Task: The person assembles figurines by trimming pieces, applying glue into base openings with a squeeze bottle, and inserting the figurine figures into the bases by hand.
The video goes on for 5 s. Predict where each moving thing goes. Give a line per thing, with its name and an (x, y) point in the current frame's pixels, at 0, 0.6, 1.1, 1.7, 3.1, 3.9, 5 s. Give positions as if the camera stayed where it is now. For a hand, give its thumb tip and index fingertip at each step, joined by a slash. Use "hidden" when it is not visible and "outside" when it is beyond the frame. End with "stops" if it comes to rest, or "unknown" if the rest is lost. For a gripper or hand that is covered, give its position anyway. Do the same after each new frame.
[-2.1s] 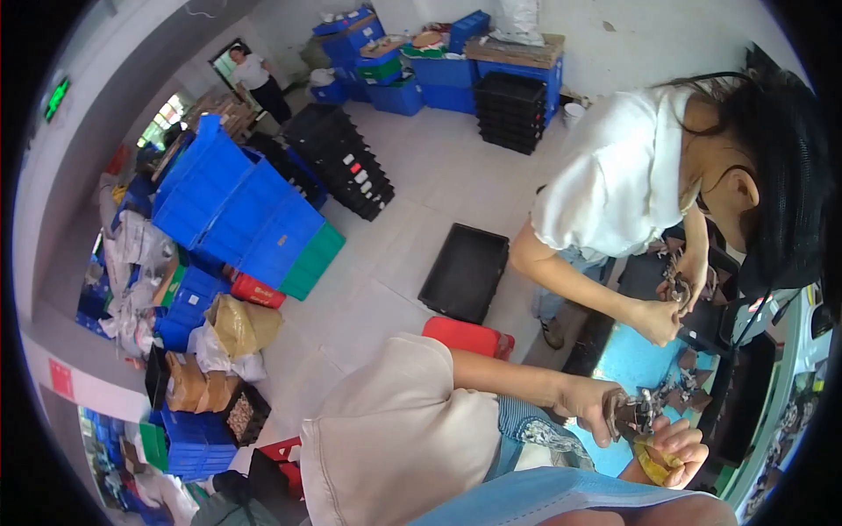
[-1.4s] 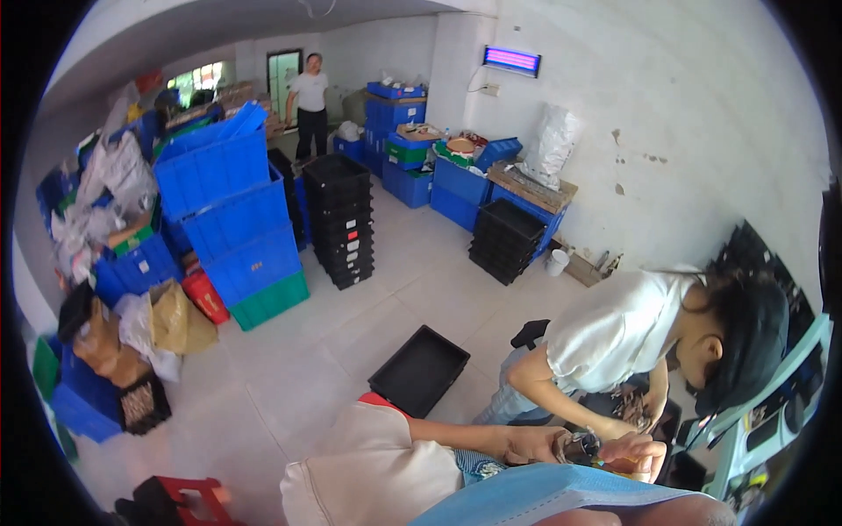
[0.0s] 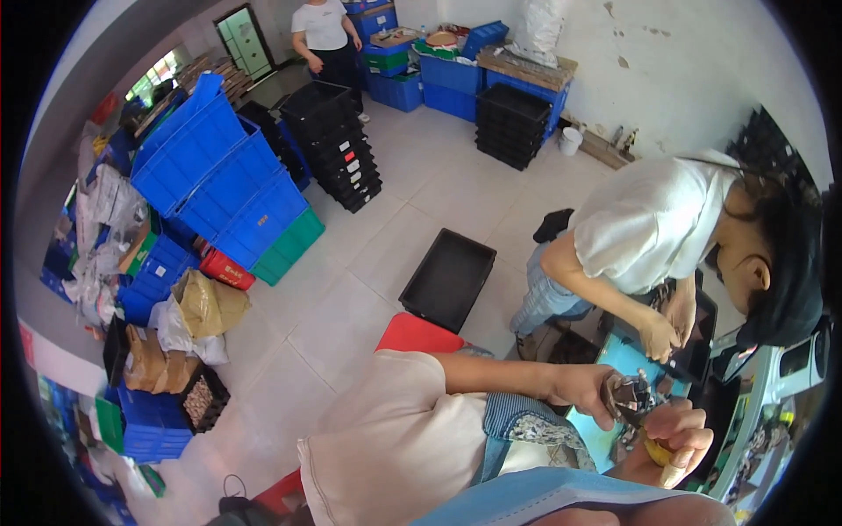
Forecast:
figurine on brown pointed base: (629, 398) (634, 421) (639, 419) hidden (620, 454) (569, 516) outside
yellow-handled pliers: (655, 447) (659, 463) (667, 458) (666, 464) (663, 480) outside outside
left hand: (603, 436)/(631, 416) (612, 451)/(633, 440) (612, 451)/(636, 435) unknown
right hand: (692, 448)/(673, 445) (689, 470)/(673, 465) (696, 462)/(680, 460) (691, 472)/(680, 467) outside/(658, 511) outside outside

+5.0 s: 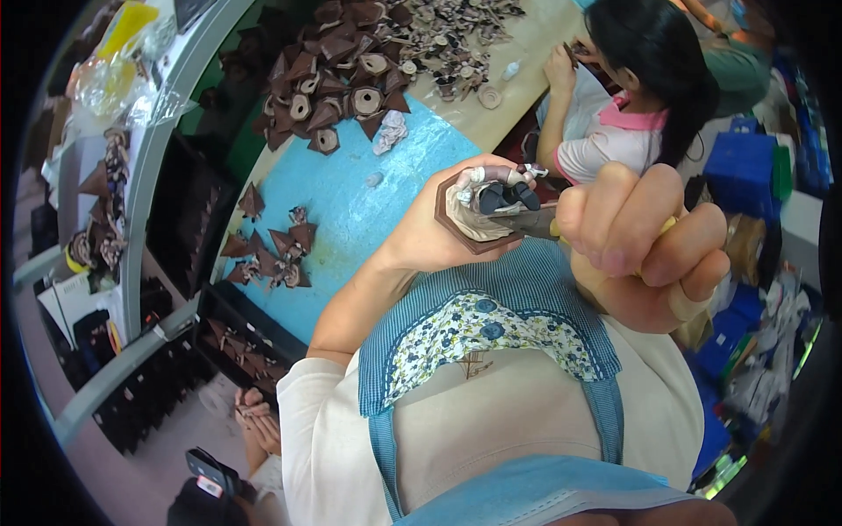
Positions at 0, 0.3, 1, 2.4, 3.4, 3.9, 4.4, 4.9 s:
figurine on brown pointed base: (485, 205) (494, 229) (509, 245) (536, 192) (563, 181) (599, 185) (552, 173) (513, 144)
yellow-handled pliers: (559, 226) (550, 273) (562, 291) (721, 416) (667, 489) (731, 407) (742, 384) (722, 320)
left hand: (520, 257)/(523, 176) (513, 289)/(536, 209) (524, 300)/(554, 234) (541, 251)/(564, 202) (553, 243)/(585, 192) (593, 248)/(620, 198) (556, 229)/(578, 178) (527, 205)/(543, 146)
right hand: (732, 262)/(658, 275) (697, 360)/(624, 347) (667, 387)/(608, 366) (701, 439)/(690, 422) (629, 516)/(639, 505) (732, 445)/(729, 414) (750, 401)/(743, 377) (755, 317)/(731, 305)

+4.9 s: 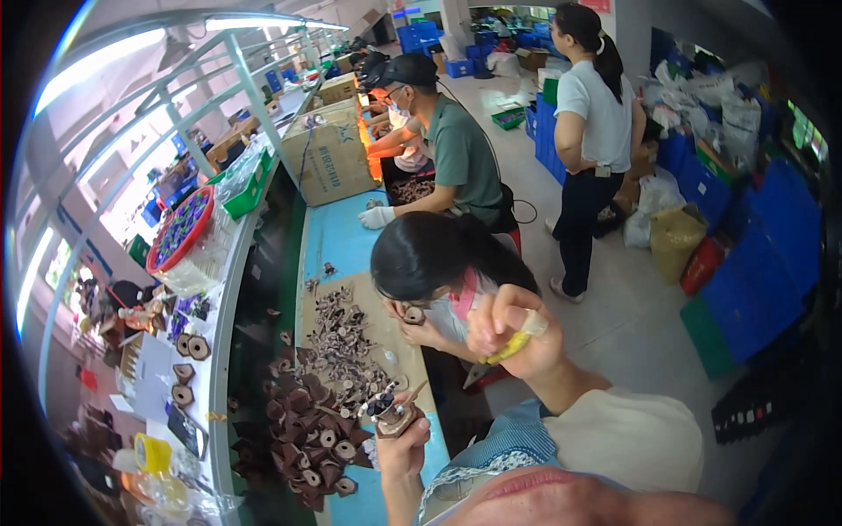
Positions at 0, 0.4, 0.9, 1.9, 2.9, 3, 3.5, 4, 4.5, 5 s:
figurine on brown pointed base: (393, 413) (397, 408) (401, 411) (397, 407) (379, 442) (378, 445) (380, 462) (385, 485) (391, 484) (409, 485)
yellow-handled pliers: (504, 350) (504, 344) (503, 348) (480, 357) (449, 389) (445, 392) (367, 449) (336, 492) (340, 495) (356, 495)
left hand: (430, 426)/(409, 396) (430, 419)/(412, 391) (437, 421)/(416, 392) (430, 420)/(410, 392) (413, 448)/(388, 423) (411, 451)/(385, 427) (403, 470)/(368, 446) (397, 495)/(354, 467) (402, 495)/(362, 466) (416, 496)/(380, 470)
right hand: (513, 314)/(505, 333) (521, 303)/(517, 322) (518, 300)/(513, 323) (493, 315)/(489, 334) (448, 344)/(452, 365) (443, 347)/(447, 368) (380, 383)/(384, 413) (353, 461)/(350, 479) (354, 462)/(351, 483) (376, 483)/(386, 495)

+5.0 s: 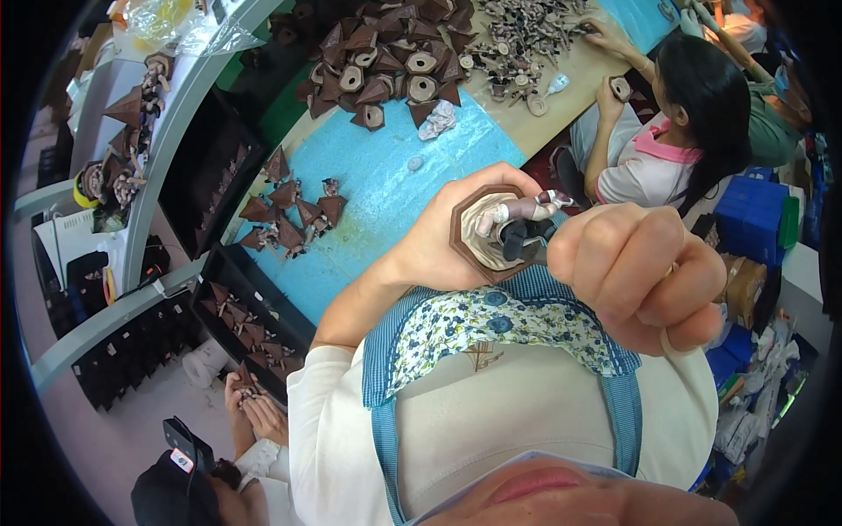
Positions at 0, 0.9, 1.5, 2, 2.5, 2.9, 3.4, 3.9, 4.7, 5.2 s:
figurine on brown pointed base: (501, 229) (478, 207) (487, 206) (494, 194) (495, 191) (486, 198) (487, 180) (331, 203) stops
yellow-handled pliers: (559, 245) (588, 242) (565, 240) (543, 246) (549, 227) (535, 192) (525, 170) (552, 228) hidden hidden
left hand: (532, 275)/(540, 200) (519, 257)/(523, 176) (523, 259)/(531, 172) (531, 242)/(521, 158) (531, 239)/(519, 160) (522, 237)/(518, 170) (493, 212)/(468, 165) (341, 196)/(351, 193) (455, 220)/(458, 213) (424, 197)/(425, 194)
right hand: (704, 349)/(636, 330) (743, 361)/(701, 322) (698, 347)/(652, 311) (629, 401)/(614, 348) (667, 348)/(639, 308) (537, 203)/(501, 150) (491, 200)/(485, 154) (547, 241)/(543, 214) (547, 253)/(547, 252) (551, 254)/(547, 245)

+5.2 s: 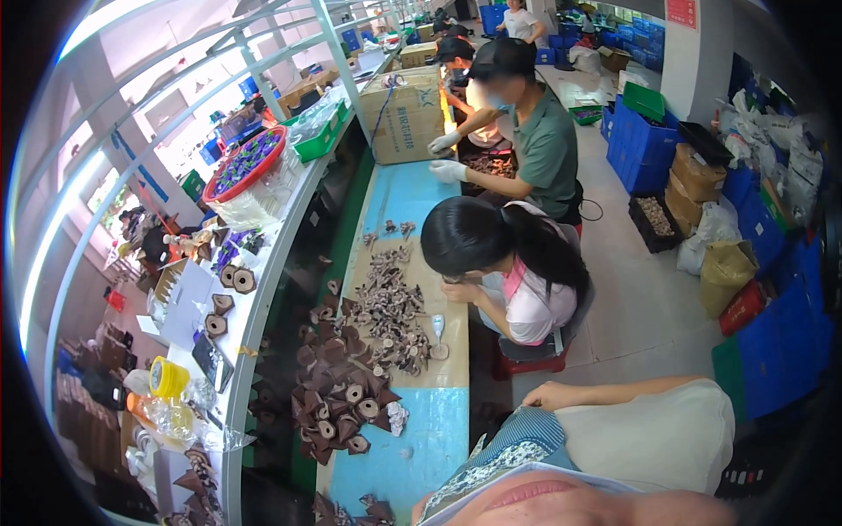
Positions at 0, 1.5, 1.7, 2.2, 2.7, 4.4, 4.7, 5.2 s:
yellow-handled pliers: hidden hidden (480, 383) (465, 398) hidden (453, 409) (431, 399) (332, 386)
black smartphone: (213, 362) (213, 362) (213, 362) (204, 354) (214, 360) (219, 344) stops
left hand: (431, 463)/(431, 460) (436, 475)/(443, 473) (366, 451)/(350, 446) (224, 351)/(209, 356) (221, 310)/(211, 312) (241, 358)/(225, 363) (212, 392)/(208, 384) (341, 451)/(326, 445)
right hand: (529, 417)/(523, 416) (491, 387)/(490, 386) (465, 396)/(465, 392) (453, 414)/(455, 411) (464, 423)/(457, 419) (445, 423)/(444, 421) (423, 413)/(412, 410) (316, 387)/(311, 390)

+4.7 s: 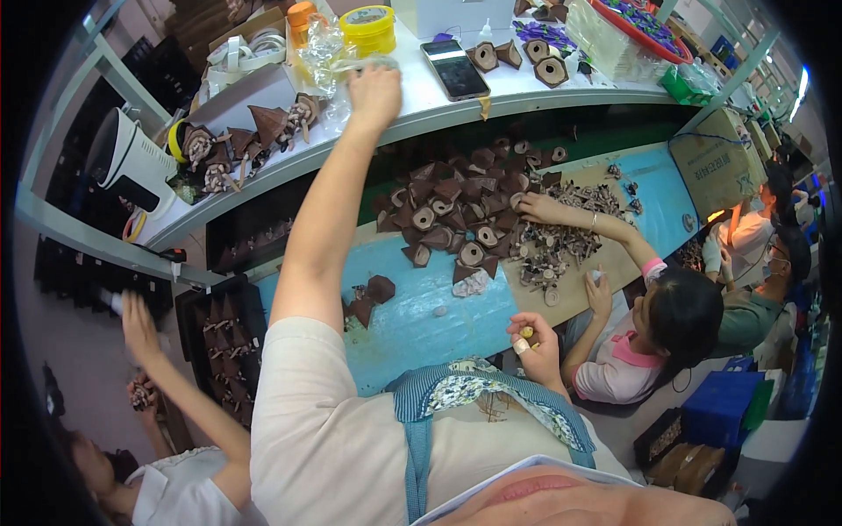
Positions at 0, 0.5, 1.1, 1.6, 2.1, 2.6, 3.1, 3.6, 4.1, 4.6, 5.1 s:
figurine on brown pointed base: (376, 289) (376, 289) (376, 289) (376, 289) (376, 289) (389, 277) hidden hidden hidden (324, 324) (324, 324)
yellow-handled pliers: (528, 334) (518, 243) (422, 83) (422, 83) (422, 83) (422, 83) (422, 83) (422, 83) (422, 83) hidden hidden
left hand: (391, 87)/(396, 77) (438, 280)/(434, 259) (420, 412)/(418, 394) (419, 411)/(419, 406) (412, 400)/(411, 403) (395, 292)/(394, 272) (382, 327)/(378, 312) (403, 378)/(408, 367) (383, 402)/(387, 404) (376, 516)/(380, 512) (366, 497)/(368, 488)
right hand: (513, 335)/(512, 323) (520, 236)/(510, 230) (448, 135)/(429, 110) (490, 394)/(492, 393) (484, 379)/(487, 388) (461, 380)/(458, 374) (446, 373)/(440, 371) (507, 412)/(505, 405) (520, 451)/(517, 442) (527, 447)/(524, 434) (530, 452)/(528, 441)

